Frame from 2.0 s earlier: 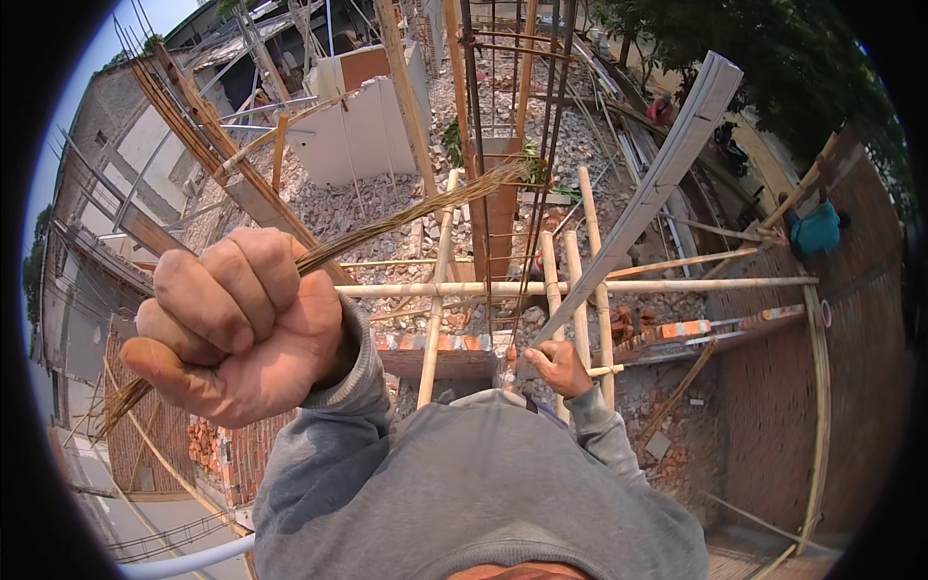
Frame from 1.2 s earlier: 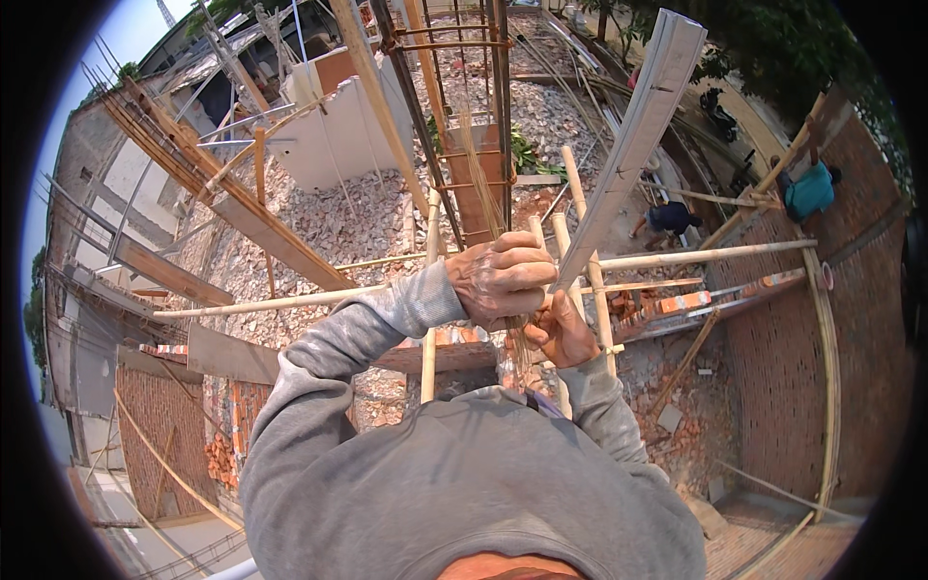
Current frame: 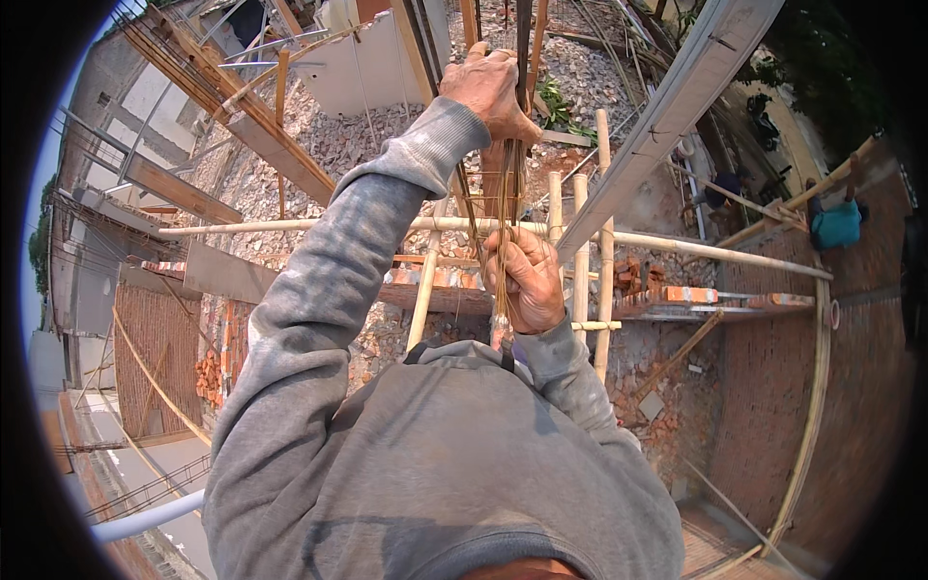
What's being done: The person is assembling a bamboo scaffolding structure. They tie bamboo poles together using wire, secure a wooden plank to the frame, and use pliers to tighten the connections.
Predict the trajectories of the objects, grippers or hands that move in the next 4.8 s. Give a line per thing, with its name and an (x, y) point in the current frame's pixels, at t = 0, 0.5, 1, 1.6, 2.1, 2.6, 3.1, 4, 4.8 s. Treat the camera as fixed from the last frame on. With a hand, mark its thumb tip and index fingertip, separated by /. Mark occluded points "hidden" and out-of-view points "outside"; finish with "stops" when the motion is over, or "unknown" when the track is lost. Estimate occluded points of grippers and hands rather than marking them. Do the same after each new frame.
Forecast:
bundle of thin tie wire: (508, 181) (517, 188) (491, 165) (501, 123) (508, 110) (503, 296) (497, 330) (275, 292) (269, 270)
left hand: (535, 133)/(508, 82) (538, 126)/(501, 100) (485, 222)/(466, 204) (519, 166)/(454, 120) (498, 162)/(495, 154) (470, 307)/(469, 301) (461, 347)/(477, 289) (222, 292)/(235, 287) (254, 272)/(262, 262)
right hand: (508, 244)/(488, 243) (536, 276)/(498, 263) (547, 365)/(552, 383) (609, 289)/(605, 304) (624, 283)/(613, 292) (601, 334)/(637, 300) (506, 300)/(525, 279) (343, 309)/(354, 316) (274, 271)/(270, 243)

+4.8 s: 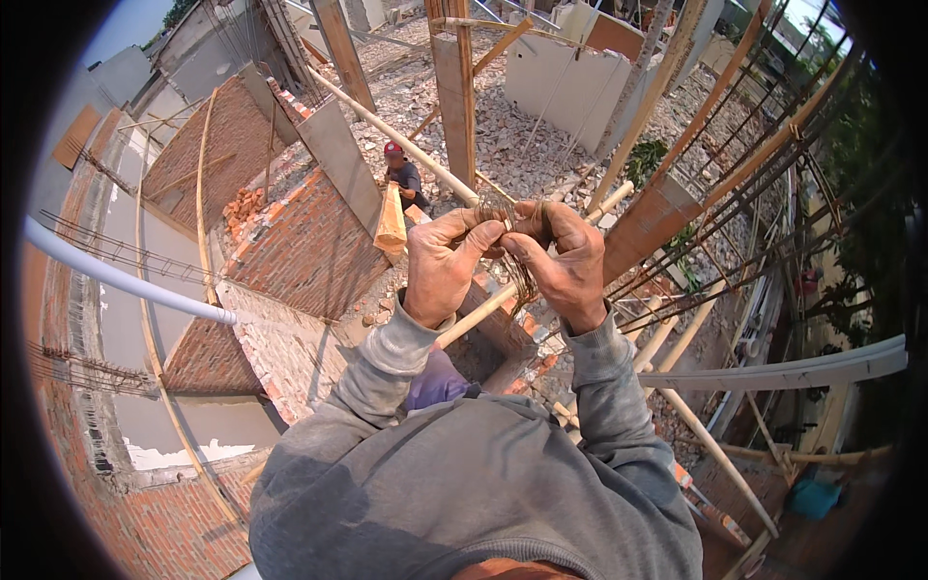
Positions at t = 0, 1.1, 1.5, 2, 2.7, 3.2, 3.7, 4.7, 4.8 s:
bundle of thin tie wire: (505, 232) (485, 140) (475, 117) (486, 131) (510, 153) (522, 173) (522, 192) (516, 214) (514, 201)
left hand: (495, 223)/(503, 219) (474, 137)/(494, 144) (484, 119)/(502, 125) (519, 145)/(521, 143) (540, 180)/(537, 165) (529, 199)/(535, 190) (531, 214)/(521, 204) (536, 225)/(534, 228) (532, 218)/(532, 224)
right hand: (508, 237)/(520, 210) (535, 186)/(542, 169) (527, 167)/(526, 154) (569, 148)/(548, 145) (552, 179)/(557, 155) (551, 192)/(559, 168) (532, 207)/(539, 177) (545, 222)/(553, 194) (547, 222)/(554, 193)

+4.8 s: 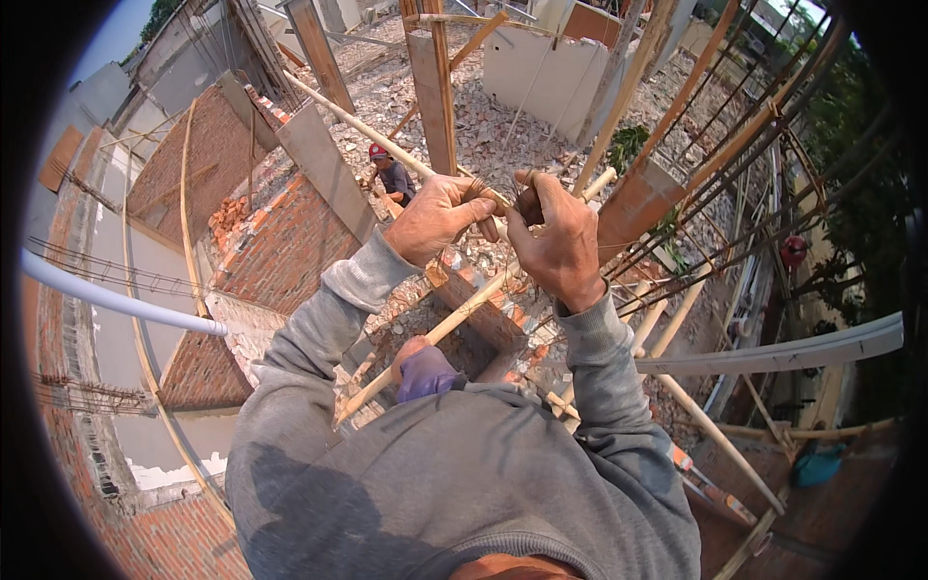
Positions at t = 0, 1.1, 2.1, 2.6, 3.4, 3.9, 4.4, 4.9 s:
bundle of thin tie wire: (481, 194) (443, 190) (391, 171) (419, 184) outside outside (751, 27) (696, 95)
few strands of tie wire: hidden hidden (513, 183) (558, 181) (725, 312) hidden (862, 252) (818, 375)
left hand: (500, 211)/(501, 217) (485, 226)/(484, 213) (405, 193)/(417, 179) (418, 204)/(422, 202) outside unknown
right hand: (516, 214)/(522, 184) (503, 207)/(503, 174) (485, 208)/(502, 193) (559, 189)/(565, 188) (687, 353)/(699, 317) unknown

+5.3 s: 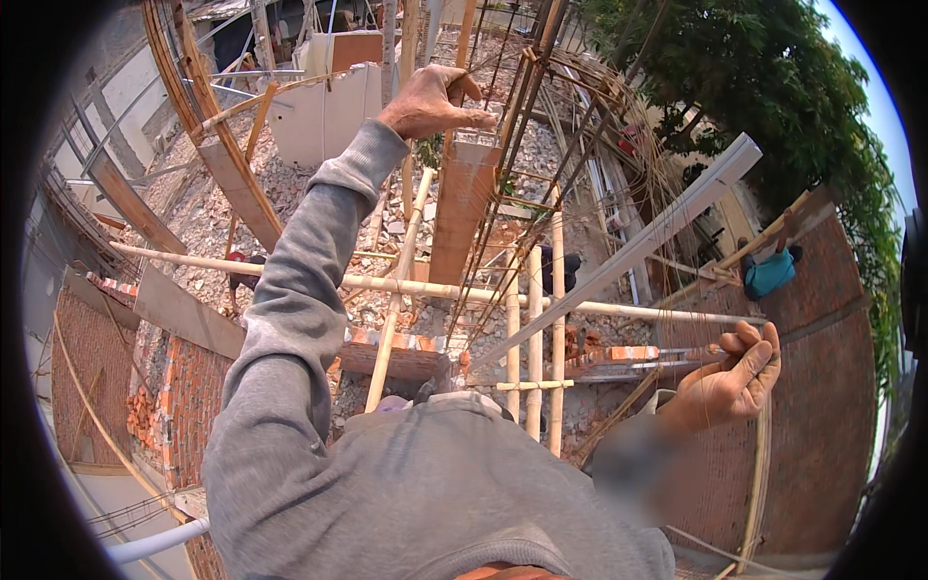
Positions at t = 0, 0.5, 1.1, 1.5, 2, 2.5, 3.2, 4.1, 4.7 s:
bundle of thin tie wire: (461, 81) (465, 83) (444, 90) (442, 82) (416, 37) outside (415, 68) (439, 68) (437, 88)
few strands of tie wire: (725, 341) (643, 385) (596, 240) (595, 193) (544, 270) (678, 127) outside hidden outside
left hand: (492, 124)/(471, 98) (473, 97)/(473, 95) (442, 105)/(457, 100) (426, 104)/(441, 99) (391, 51)/(402, 34) outside (408, 75)/(406, 55) (451, 91)/(452, 96) (447, 97)/(455, 104)
right hand: (765, 335)/(761, 318) (627, 408)/(646, 386) (548, 235)/(596, 256) (586, 187)/(588, 208) (514, 265)/(542, 289) (678, 123)/(670, 160) outside unknown

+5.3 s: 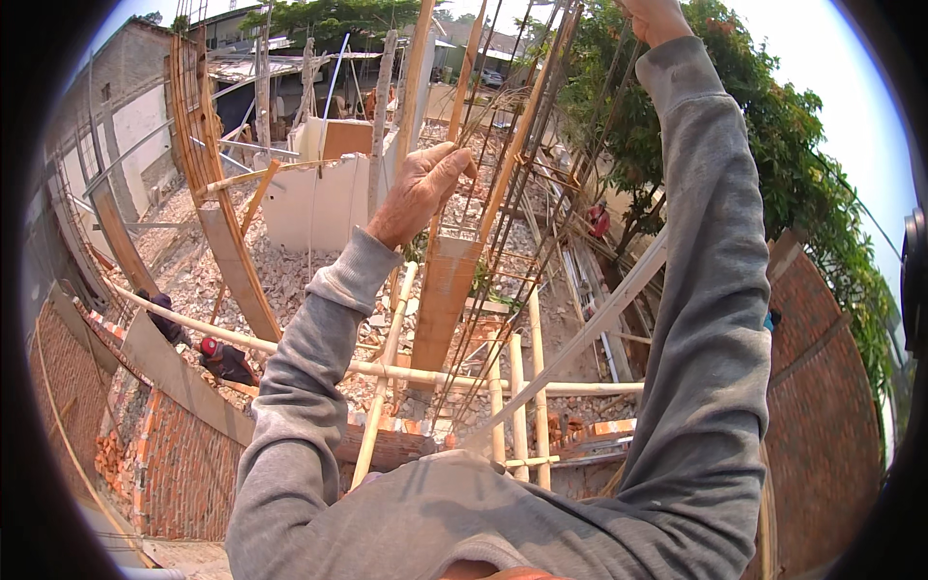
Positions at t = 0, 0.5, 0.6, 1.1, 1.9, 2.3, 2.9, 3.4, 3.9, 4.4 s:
bundle of thin tie wire: (461, 152) (452, 155) (449, 173) (418, 258) hidden hidden hidden hidden hidden hidden
few strands of tie wire: hidden hidden hidden hidden (631, 270) (540, 260) (511, 305) (510, 435) (401, 407) (309, 396)
left hand: (466, 153)/(472, 179) (455, 151)/(460, 186) (449, 172)/(452, 204) (430, 267)/(430, 273) (466, 219)/(451, 187) (489, 161)/(494, 160) (452, 239)/(456, 212) (297, 398)/(292, 407) (285, 406)/(289, 409) (264, 394)/(275, 389)
right hand: outside outside outside outside (591, 279)/(632, 256) (532, 265)/(537, 275) (492, 302)/(504, 306) (492, 441)/(513, 405) (395, 434)/(388, 391) (310, 441)/(294, 392)

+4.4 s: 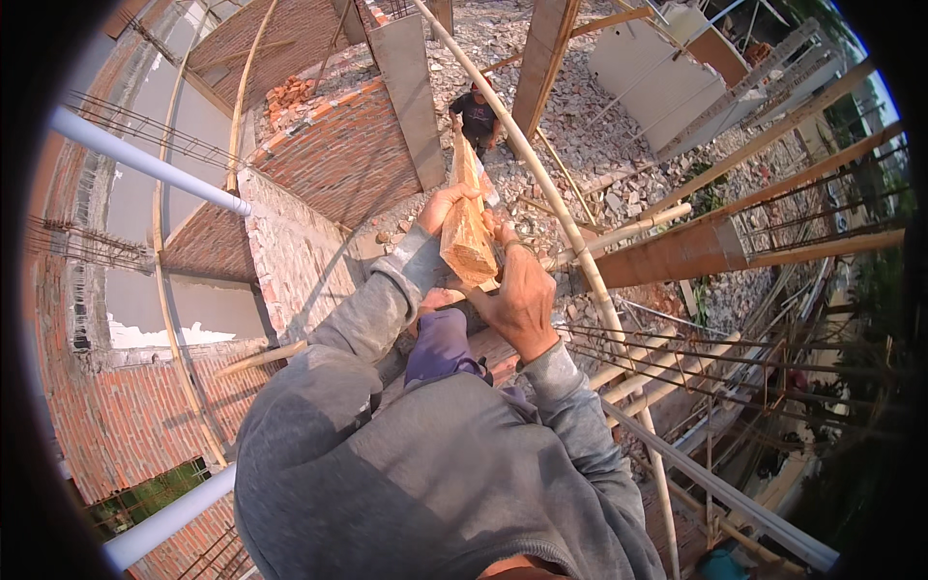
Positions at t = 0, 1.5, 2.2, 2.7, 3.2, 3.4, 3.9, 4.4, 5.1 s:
few strands of tie wire: (513, 246) hidden hidden hidden hidden outside outside outside (691, 574)
long wooden beam: (467, 210) (407, 87) (388, 98) (393, 109) (690, 250) (713, 428) (708, 516) (720, 526) (729, 518)
left hand: (471, 186)/(487, 190) (439, 11)/outside outside outside (566, 241)/(577, 202) (578, 326)/(609, 294) (738, 540)/(807, 496) (723, 546)/(779, 531) (734, 549)/(774, 532)
right hand: (464, 280)/(503, 228) outside outside unknown

